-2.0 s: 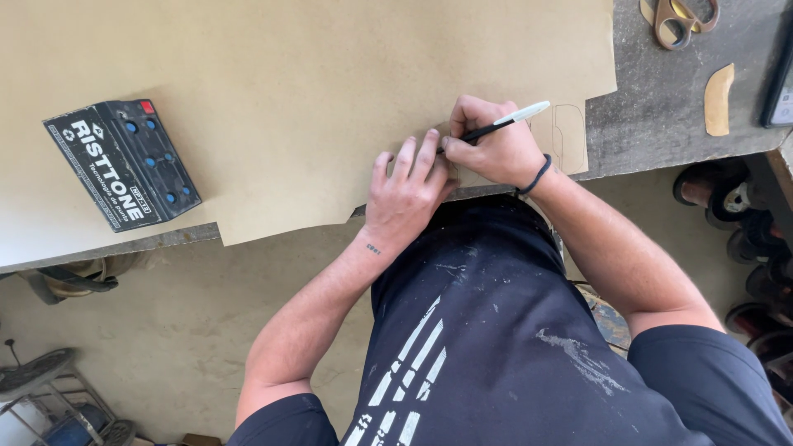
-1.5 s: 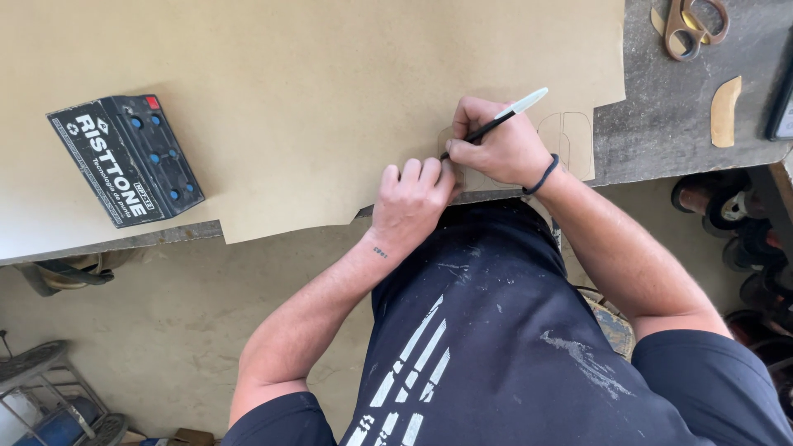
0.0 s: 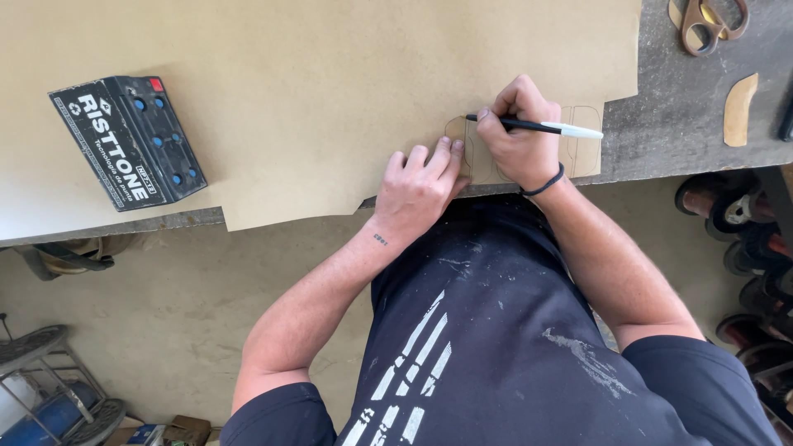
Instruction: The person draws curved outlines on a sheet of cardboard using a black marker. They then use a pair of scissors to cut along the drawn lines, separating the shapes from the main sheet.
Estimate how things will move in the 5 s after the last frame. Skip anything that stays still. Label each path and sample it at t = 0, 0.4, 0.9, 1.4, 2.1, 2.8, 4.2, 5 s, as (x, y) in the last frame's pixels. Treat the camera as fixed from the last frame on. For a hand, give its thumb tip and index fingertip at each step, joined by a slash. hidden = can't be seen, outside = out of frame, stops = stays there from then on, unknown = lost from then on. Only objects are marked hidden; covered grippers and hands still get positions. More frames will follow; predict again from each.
black pen with white cap: (534, 125) (537, 122) (582, 104) (674, 129) (639, 135) (519, 158) (516, 112) (515, 110)
small curved cardboard template: (455, 139) (456, 138) (438, 150) (403, 162) (402, 114) hidden (425, 147) (424, 148)
left hand: (472, 173)/(459, 144) (470, 174)/(457, 143) (456, 181)/(437, 151) (417, 168)/(382, 174) (398, 141)/(405, 111) (416, 133)/(434, 127) (433, 172)/(429, 146) (430, 168)/(429, 147)
right hand: (488, 108)/(502, 117) (492, 106)/(505, 115) (532, 92)/(548, 98) (651, 96)/(631, 95) (600, 100)/(602, 100) (485, 145)/(487, 130) (453, 104)/(470, 114) (453, 105)/(469, 115)

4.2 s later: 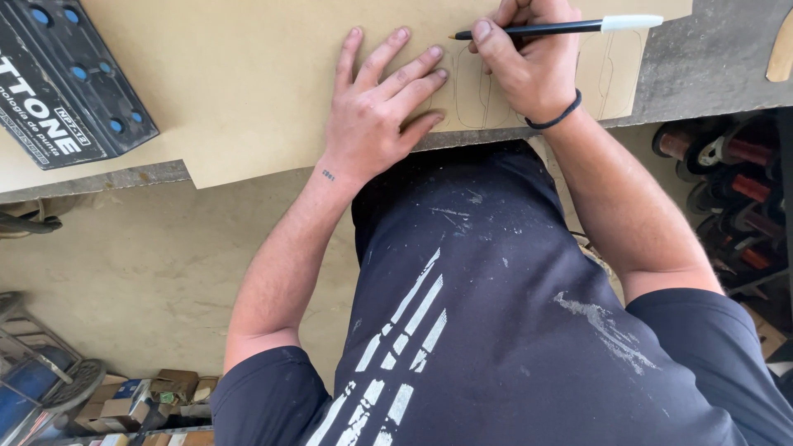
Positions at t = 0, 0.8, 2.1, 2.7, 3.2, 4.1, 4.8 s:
black pen with white cap: (556, 27) (555, 25) (528, 50) (537, 105) (520, 130) (498, 144) (503, 131)
left hand: (446, 109)/(442, 75) (442, 104)/(442, 76) (441, 107)/(439, 81) (442, 109)/(438, 80) (441, 108)/(437, 82) (440, 108)/(434, 83) (421, 91)/(430, 87)
right hand: (476, 17)/(496, 31) (475, 19)/(494, 33) (457, 36)/(482, 44) (471, 92)/(493, 97) (454, 123)/(477, 126) (435, 141)/(454, 138) (444, 112)/(462, 120)

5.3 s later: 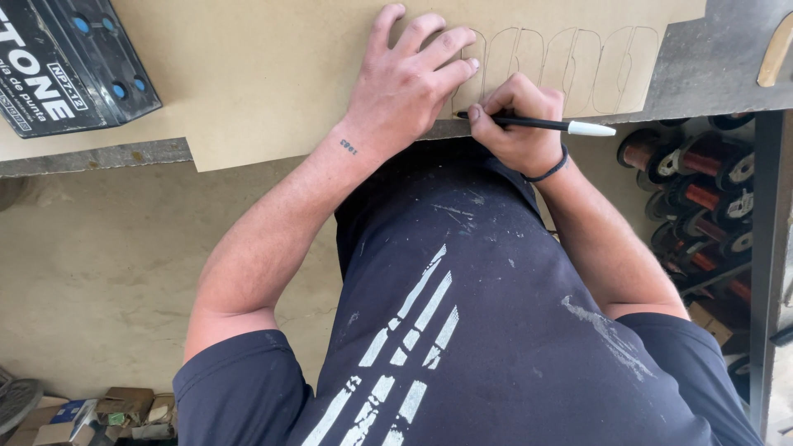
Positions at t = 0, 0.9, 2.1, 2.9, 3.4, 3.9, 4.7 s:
black pen with white cap: (534, 123) (550, 82) (544, 92) (539, 82) (534, 80) (598, 52) (490, 73)
small curved cardboard template: (471, 67) (474, 67) (473, 65) (476, 69) (474, 69) (470, 73) (444, 61)
left hand: (460, 68)/(469, 67) (469, 103)/(474, 58) (469, 99)/(472, 59) (479, 95)/(458, 95) (479, 96)/(463, 92) (482, 97)/(473, 87) (452, 75)/(451, 68)
right hand: (474, 105)/(494, 111) (479, 78)/(503, 83) (478, 78)/(498, 84) (483, 53)/(502, 60) (485, 46)/(499, 52) (548, 26)/(556, 26) (471, 51)/(453, 46)

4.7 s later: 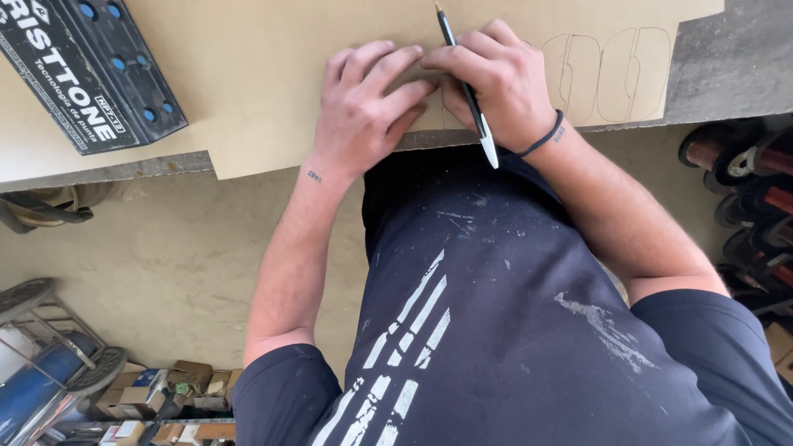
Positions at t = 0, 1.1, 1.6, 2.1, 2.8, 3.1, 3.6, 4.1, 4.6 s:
black pen with white cap: (467, 87) (575, 18) (532, 50) (531, 57) (519, 80) (511, 115) (537, 83) (543, 24) (540, 26)
right hand: (448, 67)/(428, 63) (488, 18)/(511, 15) (466, 30)/(488, 40) (465, 38)/(488, 50) (456, 70)/(475, 78) (449, 108)/(472, 113) (459, 93)/(481, 98) (469, 21)/(489, 38) (467, 22)/(487, 36)

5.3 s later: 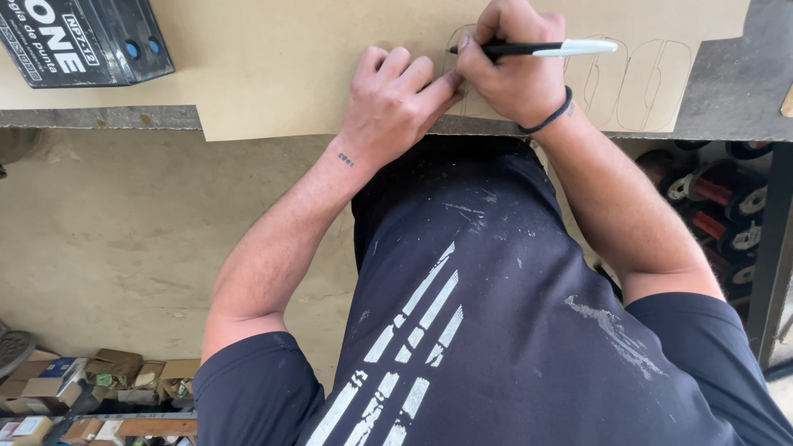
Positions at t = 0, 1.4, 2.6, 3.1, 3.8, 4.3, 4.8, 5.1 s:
black pen with white cap: (533, 48) (534, 61) (573, 58) (527, 75) (520, 101) (525, 111) (518, 114) (524, 112)
small curved cardboard template: (456, 62) (457, 54) (460, 69) (449, 71) (461, 64) (461, 74) (458, 77) (457, 80)
left hand: (464, 79)/(446, 84) (463, 80)/(439, 88) (464, 91)/(463, 39) (461, 87)/(462, 38) (451, 81)/(458, 72) stops
right hand: (470, 35)/(490, 46) (467, 52)/(488, 60) (492, 43)/(515, 51) (461, 58)/(483, 67) (458, 86)/(478, 95) (462, 101)/(484, 105) (456, 101)/(478, 107) (462, 104)/(482, 111)

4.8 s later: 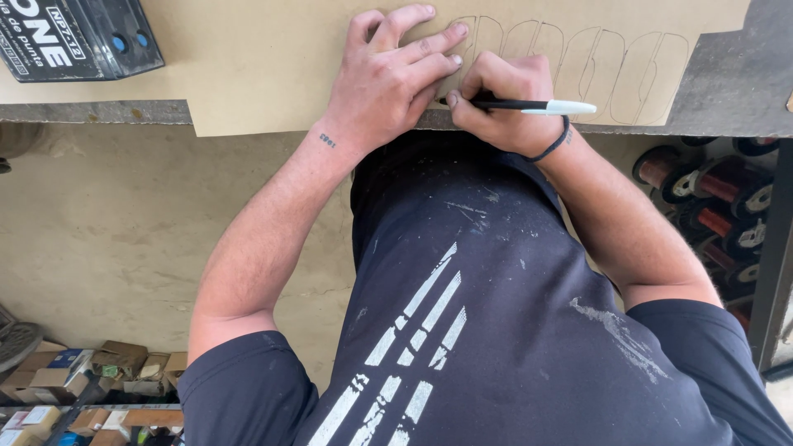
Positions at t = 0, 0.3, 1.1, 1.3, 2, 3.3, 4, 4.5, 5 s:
black pen with white cap: (517, 105) (523, 104) (592, 57) (620, 44) (626, 30) (584, 16) outside (539, 7) (511, 22)
small curved cardboard template: (455, 67) (453, 70) (451, 68) (423, 59) (425, 36) (423, 56) (419, 42) stops
left hand: (446, 71)/(455, 66) (447, 72)/(455, 66) (451, 67)/(453, 61) (419, 54)/(411, 44) (417, 61)/(400, 19) (434, 83)/(431, 46) (429, 74)/(424, 38) (429, 73)/(423, 34) (427, 69)/(425, 31)
right hand: (453, 92)/(475, 98) (459, 95)/(480, 103) (496, 76)/(526, 79) (529, 51)/(554, 55) (579, 14)/(564, 13) outside outside outside outside/(464, 13)

